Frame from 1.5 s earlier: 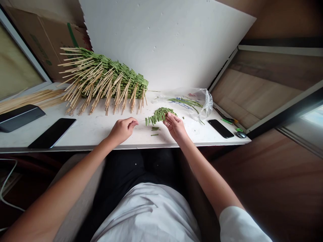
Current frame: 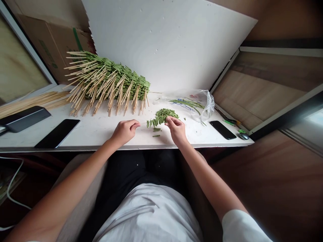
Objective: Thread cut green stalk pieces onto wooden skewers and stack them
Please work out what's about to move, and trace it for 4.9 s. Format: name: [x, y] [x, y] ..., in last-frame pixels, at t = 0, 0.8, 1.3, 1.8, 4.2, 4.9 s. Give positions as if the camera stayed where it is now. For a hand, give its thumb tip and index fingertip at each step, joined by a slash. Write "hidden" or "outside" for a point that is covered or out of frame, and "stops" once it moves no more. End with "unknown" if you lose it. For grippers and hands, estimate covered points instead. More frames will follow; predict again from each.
wooden skewer full of green stalk pieces: [156, 122] [153, 106] [107, 57] [95, 55] hidden hidden
left hand: [138, 124]/[140, 127] [132, 118]/[133, 120] [94, 75]/[94, 76] [89, 57]/[77, 54] [76, 51]/[64, 49] [84, 68]/[72, 65]
right hand: [167, 118]/[166, 118] [177, 112]/[174, 109] [179, 130]/[177, 127] [178, 131]/[176, 129] stops

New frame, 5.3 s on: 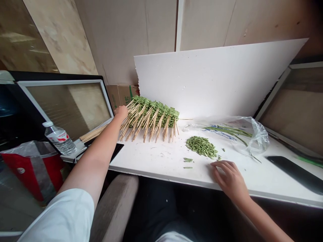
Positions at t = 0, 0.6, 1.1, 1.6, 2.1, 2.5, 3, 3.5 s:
left hand: [130, 113]/[126, 112] [126, 115]/[125, 115] [126, 112]/[124, 115] [126, 107]/[123, 110] [125, 107]/[123, 109] [125, 110]/[123, 109] [126, 104]/[124, 107] [128, 102]/[124, 103]

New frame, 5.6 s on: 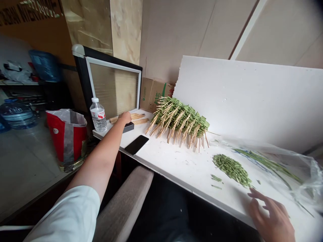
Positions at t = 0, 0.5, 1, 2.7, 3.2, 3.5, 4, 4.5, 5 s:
thin wooden skewer: hidden hidden hidden hidden hidden hidden [135, 93] [161, 100] [200, 163]
left hand: [132, 121]/[131, 119] [127, 124]/[126, 121] [129, 120]/[127, 118] [128, 125]/[128, 123] [130, 124]/[128, 123] [132, 121]/[130, 120] [129, 104]/[130, 102] [169, 120]/[167, 121] [184, 165]/[184, 165]

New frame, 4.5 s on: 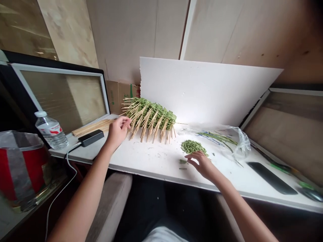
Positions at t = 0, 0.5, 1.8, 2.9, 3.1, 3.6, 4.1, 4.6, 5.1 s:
thin wooden skewer: [119, 102] [169, 152] [172, 159] [172, 159] [172, 159] [172, 158] [171, 159] [171, 160] [171, 158]
cut green stalk piece: [183, 169] [183, 169] [188, 156] stops
left hand: [130, 121]/[131, 122] [155, 158]/[156, 158] [157, 163]/[157, 163] [157, 163]/[157, 163] [157, 163]/[157, 163] [158, 162]/[157, 161] [155, 161]/[156, 164] stops
right hand: [187, 159]/[185, 159] [184, 168]/[183, 168] [194, 155]/[191, 154] [192, 157]/[193, 155] [192, 157]/[193, 155] [194, 155]/[193, 154] [192, 157]/[191, 156] [191, 157]/[190, 157] [192, 158]/[191, 154]

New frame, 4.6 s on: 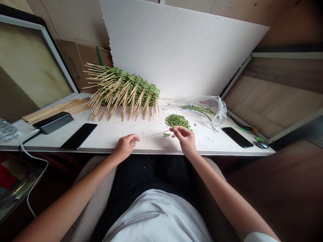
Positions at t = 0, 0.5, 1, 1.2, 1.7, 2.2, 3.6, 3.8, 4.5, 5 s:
left hand: [136, 138]/[139, 141] [137, 136]/[139, 139] [138, 137]/[138, 140] [136, 138]/[138, 141] [138, 136]/[140, 141] [139, 138]/[140, 141] stops
right hand: [174, 128]/[173, 128] [174, 129]/[174, 126] [175, 128]/[174, 128] [173, 129]/[172, 130] [175, 128]/[174, 126] [180, 125]/[179, 125] [177, 127]/[177, 125] [178, 125]/[178, 125] [175, 127]/[175, 126] [178, 125]/[176, 125]

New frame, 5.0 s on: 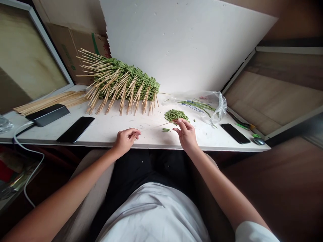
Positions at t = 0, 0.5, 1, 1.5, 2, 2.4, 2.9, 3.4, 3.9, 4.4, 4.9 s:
thin wooden skewer: [155, 127] [159, 129] [160, 125] [156, 120] [159, 122] [160, 125] [160, 126] [160, 127] [160, 127] [156, 130] [156, 130]
cut green stalk piece: [174, 122] [167, 125] [160, 124] [153, 120] [156, 123] [157, 126] [157, 126] [157, 127] [158, 128] stops
cut green stalk piece: hidden hidden hidden [165, 130] [177, 118] [176, 119] [176, 120] [177, 120] [174, 121] [164, 128] [162, 128]
left hand: [140, 132]/[140, 135] [143, 135]/[144, 141] [145, 134]/[146, 141] [140, 131]/[142, 135] [142, 133]/[143, 137] [142, 134]/[144, 138] [142, 134]/[143, 138] [143, 134]/[144, 138] [143, 135]/[145, 138] stops
right hand: [178, 120]/[176, 120] [170, 125]/[168, 126] [168, 125]/[165, 123] [166, 130]/[165, 131] [175, 119]/[175, 118] [181, 117]/[179, 117] [181, 117]/[178, 118] [180, 118]/[179, 119] [179, 119]/[177, 120] [170, 124]/[169, 125] [164, 127]/[164, 128]

